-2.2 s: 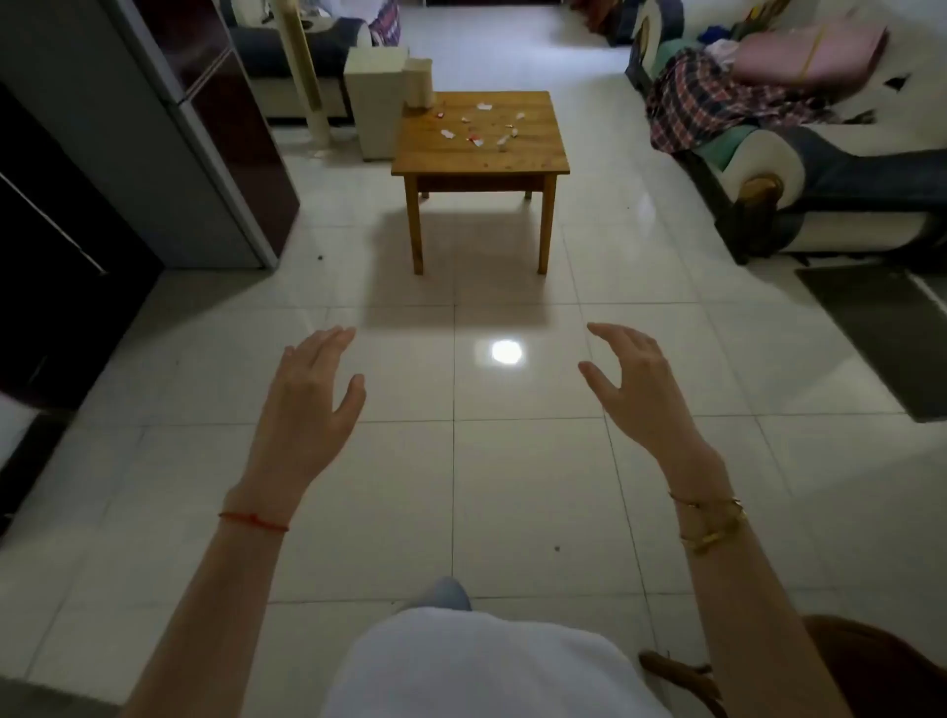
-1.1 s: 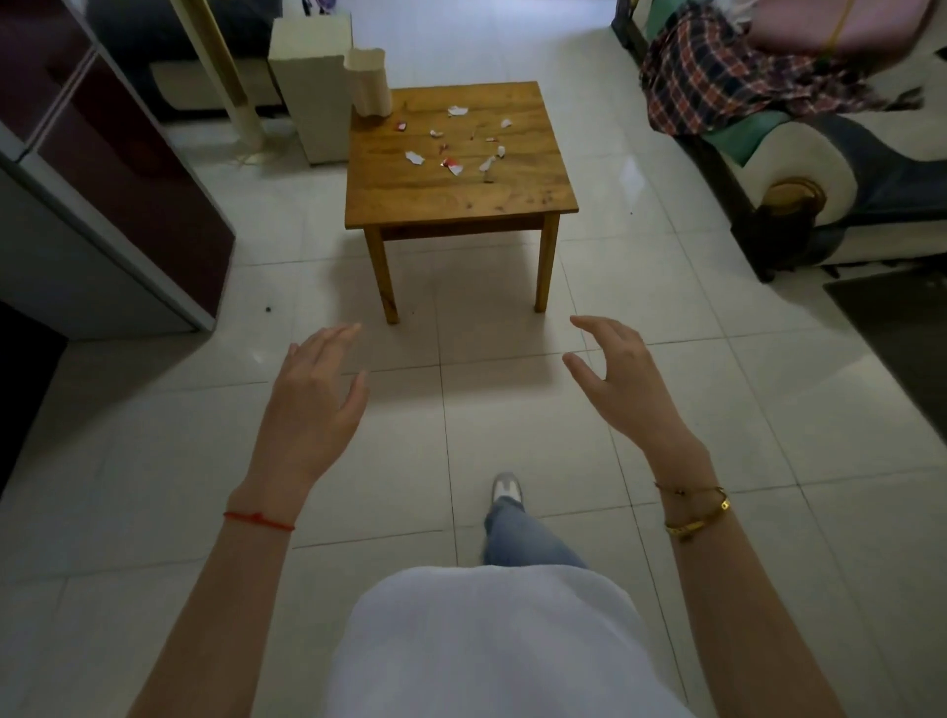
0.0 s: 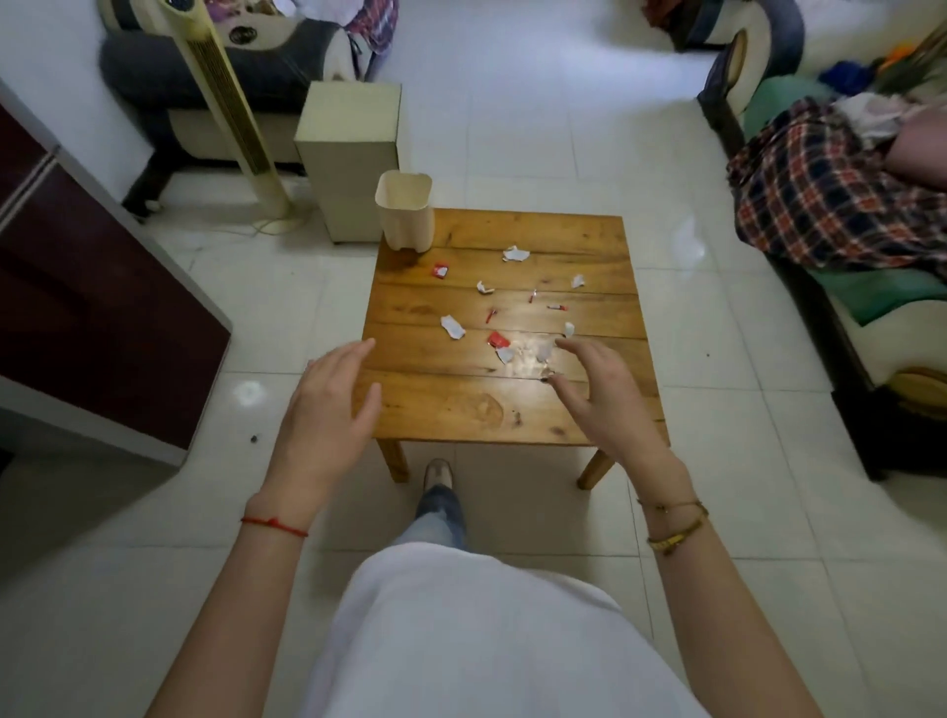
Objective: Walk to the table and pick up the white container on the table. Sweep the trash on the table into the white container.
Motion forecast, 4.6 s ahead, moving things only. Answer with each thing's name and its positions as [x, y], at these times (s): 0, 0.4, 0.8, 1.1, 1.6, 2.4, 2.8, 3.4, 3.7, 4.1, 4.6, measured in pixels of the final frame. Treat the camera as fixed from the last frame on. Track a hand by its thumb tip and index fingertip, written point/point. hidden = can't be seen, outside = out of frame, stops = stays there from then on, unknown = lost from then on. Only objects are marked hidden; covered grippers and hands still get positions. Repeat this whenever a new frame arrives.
white plastic container: [405, 210] [405, 210] [405, 210] [405, 210] [403, 208] [450, 279] [495, 354] [534, 441] [536, 458] [532, 478] [526, 484]
twisted white paper scrap: [545, 352] [545, 352] [545, 352] [545, 352] [545, 352] [545, 352] [545, 352] [545, 352] [545, 346] [548, 343] [513, 406]
left hand: [377, 385]/[371, 340] [369, 227]/[368, 198] [377, 180]/[368, 165] [380, 181]/[365, 178] [385, 204]/[382, 206] [420, 267]/[418, 270] [466, 343]/[467, 351] [503, 445]/[499, 434] [506, 467]/[501, 455] [506, 486]/[499, 476] [503, 487]/[495, 479]
right hand: [552, 376]/[557, 342] [515, 236]/[523, 213] [510, 203]/[519, 187] [495, 197]/[502, 185] [474, 228]/[479, 220] [529, 293]/[533, 284] [561, 338]/[563, 330] [554, 362]/[553, 342] [540, 371]/[539, 350] [540, 375]/[538, 351] [526, 436]/[513, 415]

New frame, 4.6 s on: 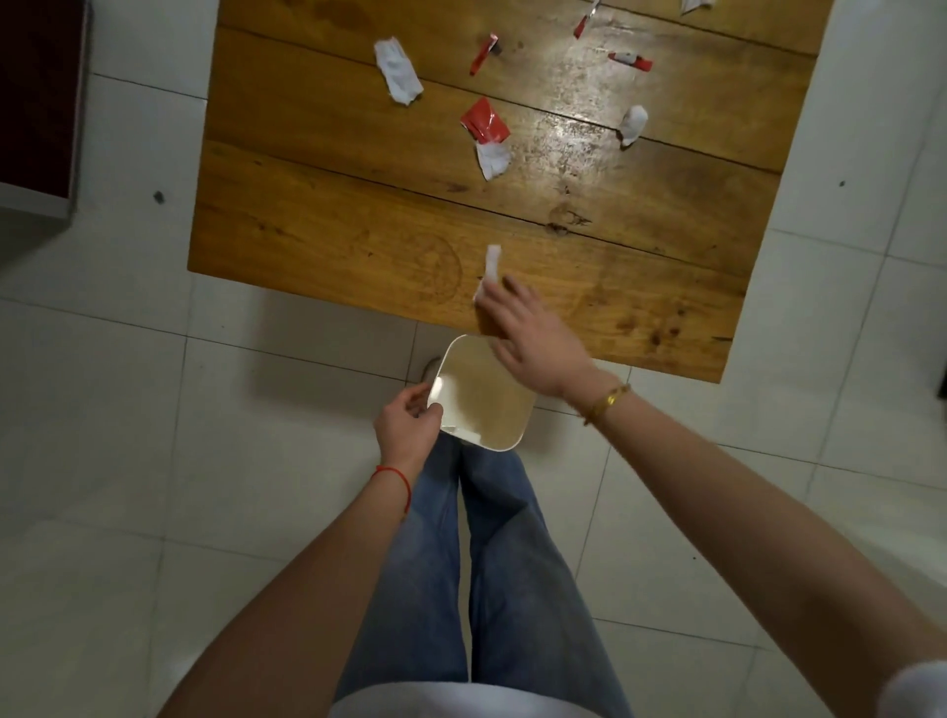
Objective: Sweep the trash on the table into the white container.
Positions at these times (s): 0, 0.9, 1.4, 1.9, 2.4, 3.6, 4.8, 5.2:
white plastic container: [481, 394] [450, 362] [439, 357] [444, 358] [447, 370] [648, 466] outside outside
red square wrapper: [485, 121] [439, 183] [418, 343] [421, 343] [428, 366] [592, 441] outside outside
flat oblong white paper: [398, 71] [398, 71] [398, 71] [386, 113] hidden hidden hidden hidden
left hand: [435, 409]/[431, 387] [415, 380]/[406, 362] [402, 375]/[395, 358] [406, 377]/[396, 357] [413, 399]/[407, 381] [561, 472]/[537, 407] outside outside
right hand: [490, 339]/[481, 293] [451, 242]/[446, 189] [428, 248]/[418, 202] [403, 181]/[396, 134] [453, 390]/[446, 362] [792, 603]/[801, 552] outside outside

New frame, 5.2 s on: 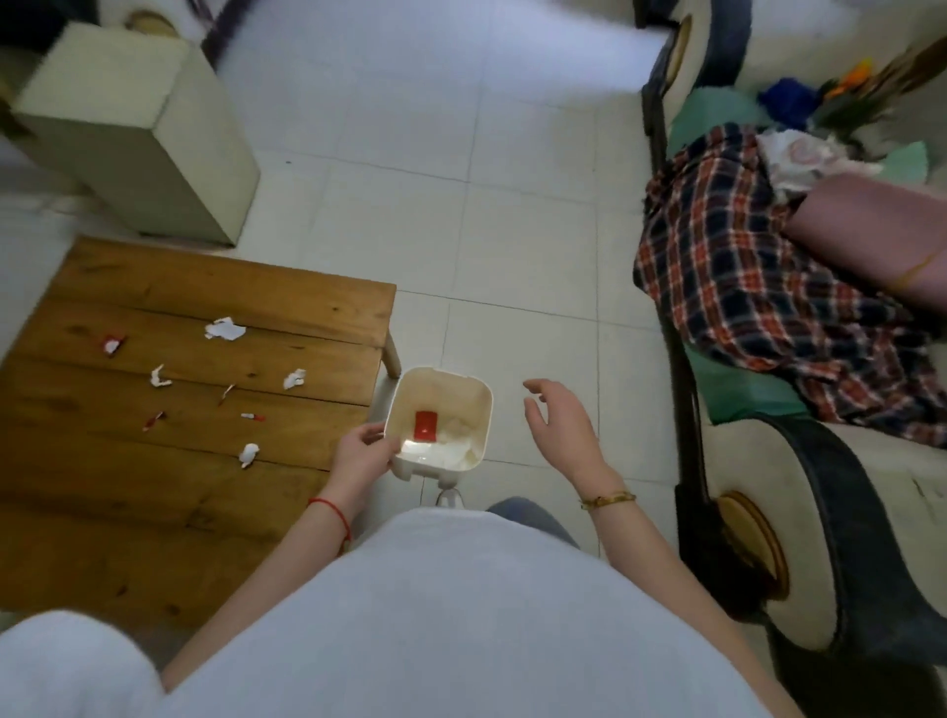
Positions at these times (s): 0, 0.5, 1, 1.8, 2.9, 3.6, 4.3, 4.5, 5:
white plastic container: [440, 423] [390, 402] [397, 396] [396, 419] [386, 427] [386, 434] stops
red square wrapper: [425, 426] [375, 415] [392, 410] [392, 433] [379, 447] [379, 452] [381, 457] [384, 455] [388, 450]
small white paper wad: [249, 454] [249, 454] [249, 454] [249, 454] [249, 454] [249, 454] [310, 448] [302, 446] hidden
left hand: [399, 443]/[389, 427] [373, 438]/[359, 428] [403, 428]/[393, 431] [407, 443]/[399, 449] [390, 454]/[381, 461] [387, 459]/[380, 469] [391, 464]/[383, 474] [393, 462]/[386, 473] [397, 458]/[391, 468]
right hand: [529, 399]/[527, 383] [410, 316]/[399, 310] [337, 323]/[319, 320] [326, 388]/[294, 384] [261, 409]/[227, 404] [307, 432]/[278, 437] [355, 433]/[323, 441] [320, 432]/[290, 437] [385, 428]/[354, 448]

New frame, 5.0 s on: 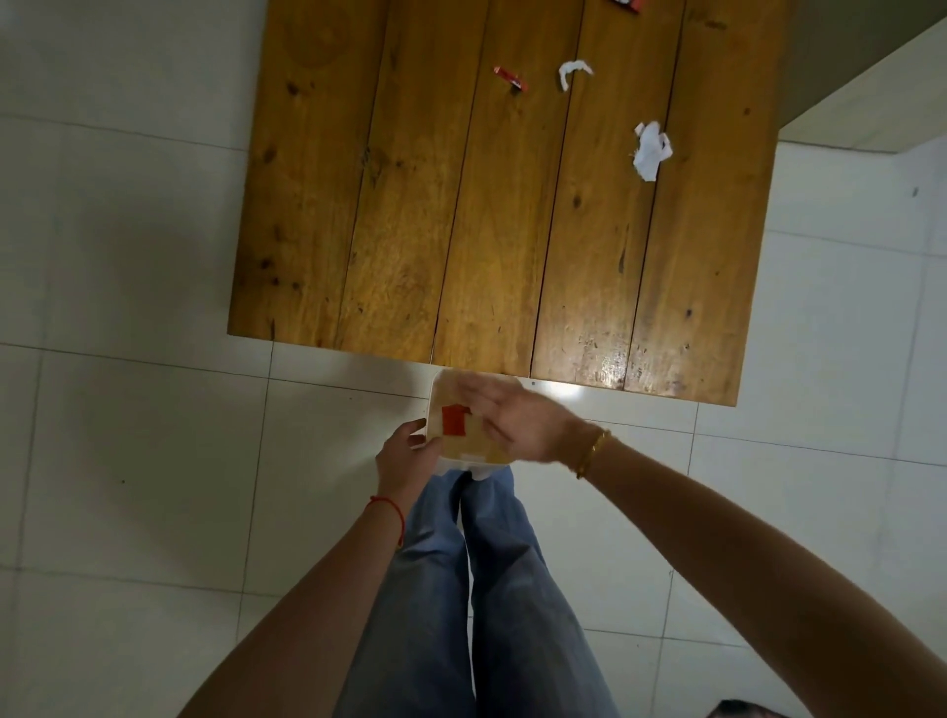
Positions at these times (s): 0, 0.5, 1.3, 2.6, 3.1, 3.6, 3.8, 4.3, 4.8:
white plastic container: [473, 423] [492, 454] [690, 475] outside outside outside outside outside [835, 133]
red square wrapper: [454, 420] [465, 452] [668, 473] outside outside outside outside outside [831, 157]
left hand: [440, 439]/[430, 423] [439, 482]/[437, 452] [624, 478]/[600, 415] outside outside outside outside outside [865, 166]/[822, 186]
right hand: [483, 421]/[455, 377] [552, 438]/[562, 399] [858, 605]/[854, 559] outside outside outside outside outside [717, 100]/[671, 108]

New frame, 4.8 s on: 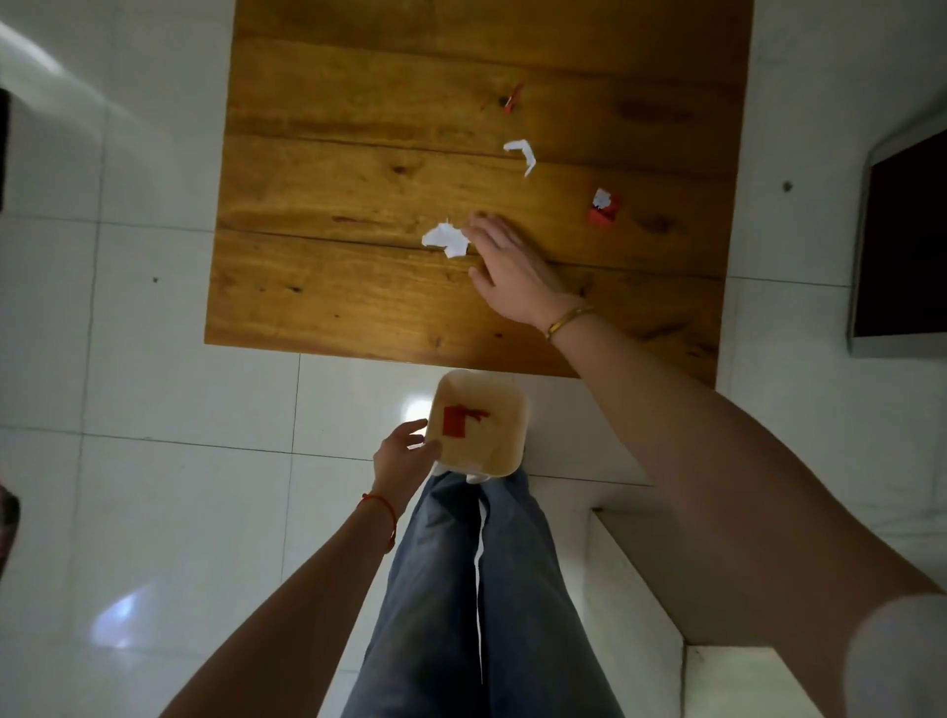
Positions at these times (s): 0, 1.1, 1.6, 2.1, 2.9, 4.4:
white plastic container: [478, 425] [503, 417] [507, 416] [508, 434] [564, 462] outside
red square wrapper: [454, 422] [480, 409] [489, 410] [482, 434] [524, 456] outside
red wrapper with white patch: [604, 206] [597, 207] [496, 379] [512, 435] [566, 453] outside
left hand: [437, 445]/[430, 422] [466, 433]/[454, 414] [477, 433]/[463, 415] [470, 459]/[457, 441] [486, 490]/[486, 448] outside
right hand: [476, 263]/[468, 221] [586, 238]/[602, 199] [514, 414]/[497, 384] [558, 406]/[554, 370] [716, 500]/[730, 449] outside

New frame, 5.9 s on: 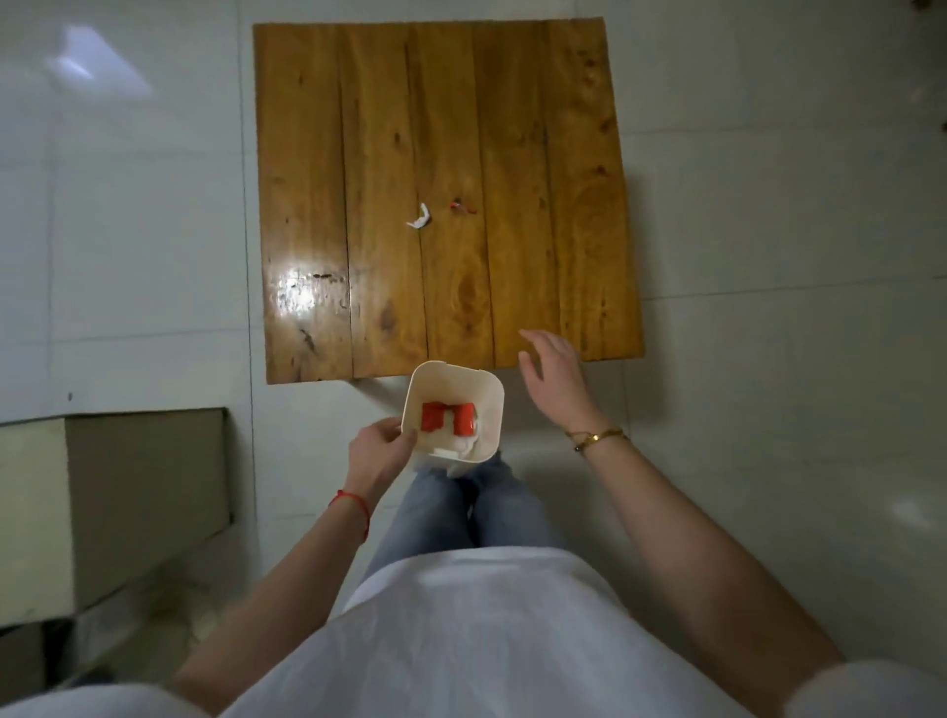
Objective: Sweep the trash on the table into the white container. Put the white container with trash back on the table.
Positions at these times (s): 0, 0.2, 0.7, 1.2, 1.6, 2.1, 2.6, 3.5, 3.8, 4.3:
white plastic container: [453, 413] [443, 410] [440, 404] [445, 407] [443, 407] [445, 408] [446, 417] [471, 346] [451, 249] [417, 149]
red square wrapper: [432, 416] [424, 412] [423, 404] [425, 404] [426, 407] [431, 410] [432, 421] [454, 351] [434, 250] [403, 149]
red wrapper with white patch: [465, 419] [454, 411] [447, 401] [448, 403] [450, 405] [455, 407] [458, 419] [487, 350] [467, 250] [430, 149]
curved white paper strip: [422, 218] [422, 218] [422, 218] [405, 233] [414, 313] [426, 416] [428, 424] [445, 356] [425, 258] [397, 161]
torn red wrapper strip: [462, 207] [462, 207] [456, 198] [406, 226] hidden hidden hidden hidden hidden hidden
left hand: [415, 425]/[418, 424] [412, 423]/[415, 423] [418, 417]/[421, 416] [418, 421]/[420, 412] [417, 421]/[420, 415] [420, 422]/[421, 421] [419, 436]/[422, 429] [433, 374]/[437, 368] [415, 272]/[420, 269] [386, 170]/[388, 172]
right hand: [524, 351]/[523, 329] [489, 315]/[488, 292] [448, 232]/[449, 201] [412, 255]/[405, 227] [436, 377]/[423, 351] [475, 335]/[475, 308] [468, 417]/[463, 394] [522, 344]/[509, 355] [501, 244]/[488, 258] [461, 145]/[451, 158]

